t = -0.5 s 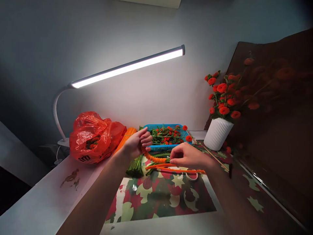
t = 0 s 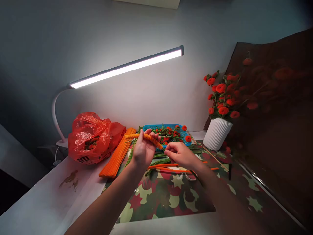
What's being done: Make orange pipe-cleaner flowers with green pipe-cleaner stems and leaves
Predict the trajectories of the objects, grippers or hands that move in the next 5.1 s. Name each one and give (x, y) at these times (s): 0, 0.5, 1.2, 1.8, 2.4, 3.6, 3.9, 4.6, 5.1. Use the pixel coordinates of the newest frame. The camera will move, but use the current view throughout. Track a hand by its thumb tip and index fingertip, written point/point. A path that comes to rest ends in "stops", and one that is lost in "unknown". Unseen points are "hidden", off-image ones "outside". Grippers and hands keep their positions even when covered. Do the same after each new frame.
coiled orange pipe cleaner: (146, 137) (134, 135) (141, 139) (134, 136) (132, 138) (131, 139) (130, 140) (143, 138) (152, 132)
green pipe cleaner: (190, 171) (185, 177) (180, 179) (176, 175) (176, 176) (176, 177) (175, 177) (179, 172) (177, 165)
left hand: (141, 130)/(147, 132) (138, 128)/(142, 140) (138, 129)/(143, 142) (135, 129)/(137, 140) (135, 130)/(140, 141) (137, 130)/(138, 143) (138, 131)/(138, 144) (141, 127)/(144, 135) (134, 124)/(139, 128)
right hand: (164, 153)/(167, 155) (158, 154)/(162, 158) (154, 154)/(161, 159) (156, 154)/(160, 160) (156, 154)/(160, 160) (155, 156)/(159, 162) (153, 155)/(159, 162) (158, 149)/(163, 155) (164, 151)/(168, 158)

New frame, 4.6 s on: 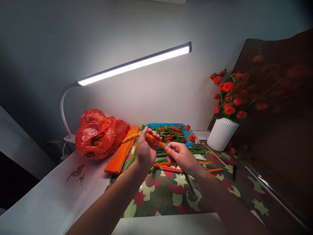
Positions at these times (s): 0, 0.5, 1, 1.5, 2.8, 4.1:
coiled orange pipe cleaner: (147, 136) (157, 130) (163, 170) (162, 164) (170, 171) (176, 186)
green pipe cleaner: (183, 171) (181, 163) (150, 198) (152, 182) (180, 154) (175, 163)
left hand: (146, 125)/(148, 133) (139, 122)/(144, 126) (173, 145)/(174, 146) (176, 145)/(176, 152) (162, 166)/(160, 160) (170, 171)/(168, 164)
right hand: (162, 147)/(166, 154) (168, 149)/(172, 157) (172, 142)/(167, 142) (187, 128)/(188, 129) (182, 163)/(180, 165) (184, 163)/(180, 161)

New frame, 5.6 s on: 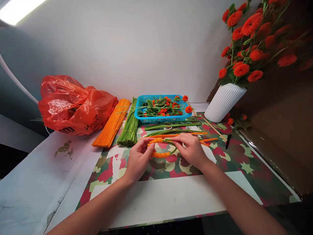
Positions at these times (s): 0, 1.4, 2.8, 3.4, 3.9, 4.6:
coiled orange pipe cleaner: (158, 148) (163, 150) (163, 149) stops
green pipe cleaner: (171, 144) (172, 153) (172, 149) (171, 141) stops
left hand: (156, 143)/(156, 141) (160, 147)/(161, 142) (166, 150)/(163, 137) (158, 144)/(158, 141) stops

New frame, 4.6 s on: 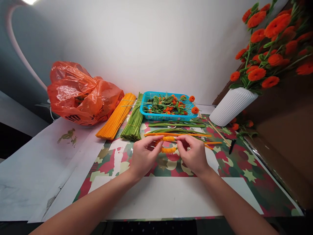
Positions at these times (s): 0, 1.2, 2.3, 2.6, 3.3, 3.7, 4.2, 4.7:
green pipe cleaner: (176, 138) (176, 147) (177, 148) (176, 140) (177, 147) (177, 138) (178, 147) (178, 140)
left hand: (163, 142)/(165, 138) (165, 145)/(170, 142) (165, 142)/(165, 137) (164, 141)/(165, 137) (164, 144)/(166, 140) (167, 142)/(166, 135) (166, 145)/(169, 142) (165, 144)/(166, 140)

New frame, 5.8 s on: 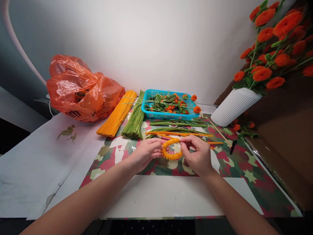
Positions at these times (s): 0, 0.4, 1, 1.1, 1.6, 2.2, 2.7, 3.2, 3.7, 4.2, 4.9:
coiled orange pipe cleaner: (172, 149) (173, 148) (170, 152) (170, 152) (170, 154) (175, 142) (172, 145) (171, 143) (166, 161) (169, 163) (173, 142)
green pipe cleaner: (180, 141) (181, 140) (175, 143) (175, 143) (175, 146) (184, 141) (179, 149) (177, 149) (161, 176) (164, 175) (166, 152)
left hand: (165, 146)/(169, 145) (166, 147)/(172, 141) (171, 145)/(175, 141) (171, 146)/(176, 142) (172, 148)/(177, 145) (170, 145)/(168, 138) (169, 144)/(169, 138) (167, 140)/(165, 136) (172, 150)/(170, 156) (176, 154)/(171, 162) (166, 141)/(171, 138)
right hand: (183, 143)/(180, 144) (184, 142)/(180, 143) (176, 145)/(175, 147) (178, 144)/(175, 146) (177, 147)/(173, 149) (183, 139)/(183, 140) (178, 142)/(177, 144) (177, 141)/(181, 140) (173, 147)/(171, 151) (175, 142)/(174, 148) (183, 136)/(181, 137)

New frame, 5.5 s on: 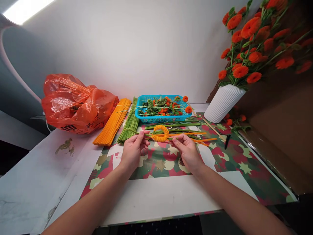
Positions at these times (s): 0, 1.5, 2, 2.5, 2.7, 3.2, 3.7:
coiled orange pipe cleaner: (160, 133) (164, 162) (165, 160) (163, 154) (166, 146) (172, 153) (166, 151)
green pipe cleaner: (151, 136) (168, 147) (171, 145) (180, 145) (182, 142) (174, 143) (181, 140)
left hand: (145, 130)/(149, 132) (169, 151)/(166, 161) (168, 152)/(167, 162) (164, 144)/(166, 154) (167, 152)/(165, 160) (169, 169)/(159, 176) (168, 153)/(168, 157)
right hand: (173, 137)/(175, 140) (172, 134)/(169, 136) (181, 128)/(178, 130) (164, 144)/(162, 147) (171, 139)/(170, 140) (175, 135)/(173, 138) (171, 141)/(168, 140)

